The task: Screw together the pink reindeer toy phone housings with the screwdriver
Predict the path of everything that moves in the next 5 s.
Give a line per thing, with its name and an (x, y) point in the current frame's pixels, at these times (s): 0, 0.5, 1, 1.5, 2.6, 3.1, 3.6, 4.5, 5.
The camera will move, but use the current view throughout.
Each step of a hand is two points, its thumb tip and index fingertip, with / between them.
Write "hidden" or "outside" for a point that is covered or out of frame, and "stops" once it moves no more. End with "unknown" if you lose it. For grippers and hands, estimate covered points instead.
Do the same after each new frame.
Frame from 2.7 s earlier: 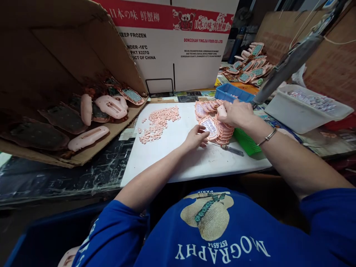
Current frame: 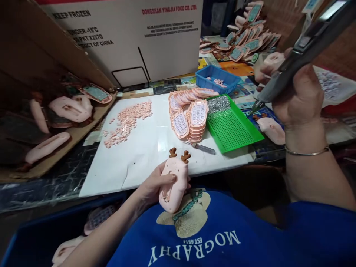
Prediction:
pink reindeer toy phone housing: (173, 183) (205, 163) (204, 163) (197, 159) stops
grey electric screwdriver: (300, 56) (262, 54) (261, 62) (268, 80) (262, 83) (268, 54) (265, 61) (271, 55) (246, 83)
left hand: (178, 177)/(183, 169) (208, 155)/(209, 151) (206, 156)/(208, 150) (201, 149)/(200, 144) (202, 149)/(200, 146) (202, 147)/(200, 144) (202, 147)/(200, 144) (201, 148)/(200, 144) (203, 152)/(203, 144)
right hand: (289, 69)/(272, 62) (235, 73)/(239, 71) (235, 76)/(232, 76) (242, 66)/(251, 63) (208, 127)/(209, 119) (236, 70)/(245, 71) (232, 78)/(242, 76) (238, 72)/(248, 69) (202, 111)/(206, 98)

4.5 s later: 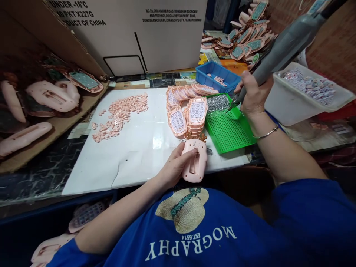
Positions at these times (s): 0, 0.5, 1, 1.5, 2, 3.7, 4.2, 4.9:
pink reindeer toy phone housing: (194, 159) (195, 162) (194, 162) (191, 154) (184, 149) (174, 147) stops
grey electric screwdriver: (278, 56) (257, 83) (271, 62) (279, 51) (270, 61) (253, 101) (283, 48) (280, 56)
left hand: (199, 149)/(198, 144) (201, 153)/(201, 143) (200, 152)/(199, 146) (196, 151)/(193, 141) (187, 147)/(185, 136) (182, 146)/(175, 136) stops
right hand: (242, 71)/(253, 69) (207, 111)/(212, 96) unknown

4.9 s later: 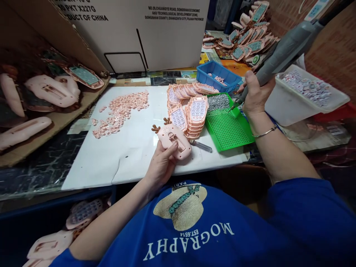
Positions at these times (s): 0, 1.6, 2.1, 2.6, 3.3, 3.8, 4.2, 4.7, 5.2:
pink reindeer toy phone housing: (175, 142) (173, 142) (172, 145) (159, 160) (137, 168) (87, 202) hidden hidden hidden
grey electric screwdriver: (278, 58) (219, 117) (224, 102) (234, 116) stops
pink reindeer toy phone housing: (25, 132) (25, 132) (25, 132) (25, 132) (25, 132) (25, 132) (25, 132) (41, 130) (4, 103)
left hand: (180, 142)/(174, 132) (180, 143)/(173, 132) (178, 144)/(173, 137) (160, 167)/(159, 158) (137, 150)/(147, 157) (80, 197)/(100, 183) (9, 188)/(28, 176) (58, 137)/(45, 131) outside
right hand: (246, 70)/(255, 72) (177, 146)/(177, 129) (186, 127)/(191, 110) (172, 164)/(168, 154) (150, 169)/(132, 162) (148, 180)/(135, 174) (159, 173)/(150, 173) stops

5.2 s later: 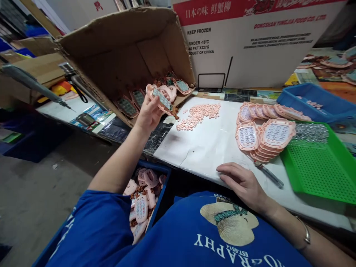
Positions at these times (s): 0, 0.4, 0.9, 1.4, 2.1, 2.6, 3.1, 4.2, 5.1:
pink reindeer toy phone housing: (161, 99) (234, 148) (252, 151) (311, 126) (274, 122) (272, 123) (270, 123) (251, 157) (246, 163)
left hand: (160, 95)/(158, 92) (232, 150)/(222, 135) (240, 152)/(243, 152) (250, 150)/(252, 144) (253, 149)/(257, 145) (251, 150)/(255, 147) (250, 149)/(254, 147) (244, 162)/(250, 148) (241, 179)/(243, 145)
right hand: (221, 175)/(215, 172) (240, 156)/(227, 147) (246, 163)/(241, 141) (292, 125)/(322, 107) (261, 125)/(283, 119) unknown

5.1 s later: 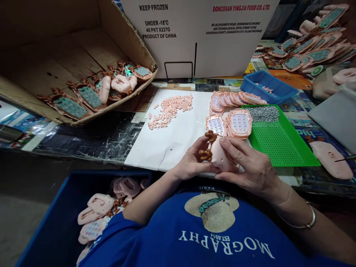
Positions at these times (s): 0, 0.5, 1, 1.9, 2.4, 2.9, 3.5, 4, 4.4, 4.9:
grey electric screwdriver: (350, 158) (350, 158) (350, 158) (350, 158) (350, 158) (350, 158) outside (335, 72) (342, 69) outside
pink reindeer toy phone housing: (221, 154) (220, 153) (223, 164) (216, 153) (217, 152) (237, 186) (242, 167) stops
left hand: (219, 171)/(217, 136) (215, 160)/(219, 142) (218, 161)/(222, 151) (213, 154)/(208, 143) (218, 152)/(211, 137) (242, 177)/(244, 172) (255, 155)/(247, 154) (255, 155)/(246, 153) (255, 154)/(245, 150) (254, 154)/(245, 149)
right hand: (216, 173)/(218, 141) (221, 158)/(220, 140) (226, 156)/(221, 151) (223, 162)/(222, 160) (217, 171)/(214, 160) outside (304, 82)/(305, 76) (278, 86)/(277, 86) (281, 85)/(281, 83) (336, 121)/(333, 102)

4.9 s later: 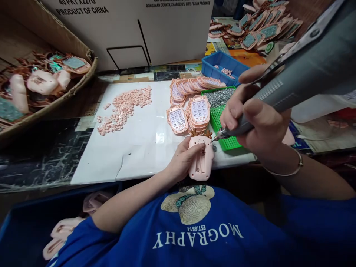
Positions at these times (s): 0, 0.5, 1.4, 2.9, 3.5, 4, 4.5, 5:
grey electric screwdriver: hidden hidden (256, 43) hidden (264, 38) (261, 42) hidden (222, 118)
pink reindeer toy phone housing: (201, 157) (201, 158) (201, 160) (202, 161) (192, 146) (183, 141) (177, 141) (178, 139)
left hand: (208, 144)/(204, 139) (208, 144)/(204, 140) (209, 149)/(206, 141) (209, 149)/(208, 142) (200, 150)/(206, 146) (189, 139)/(195, 136) (181, 136)/(187, 132) (183, 135)/(187, 132)
right hand: (243, 102)/(246, 79) (211, 126)/(211, 118) (221, 68)/(228, 67) (201, 123)/(203, 112) (223, 66)/(230, 63) (224, 65)/(233, 64) (211, 119)/(213, 97) (187, 148)/(194, 134)

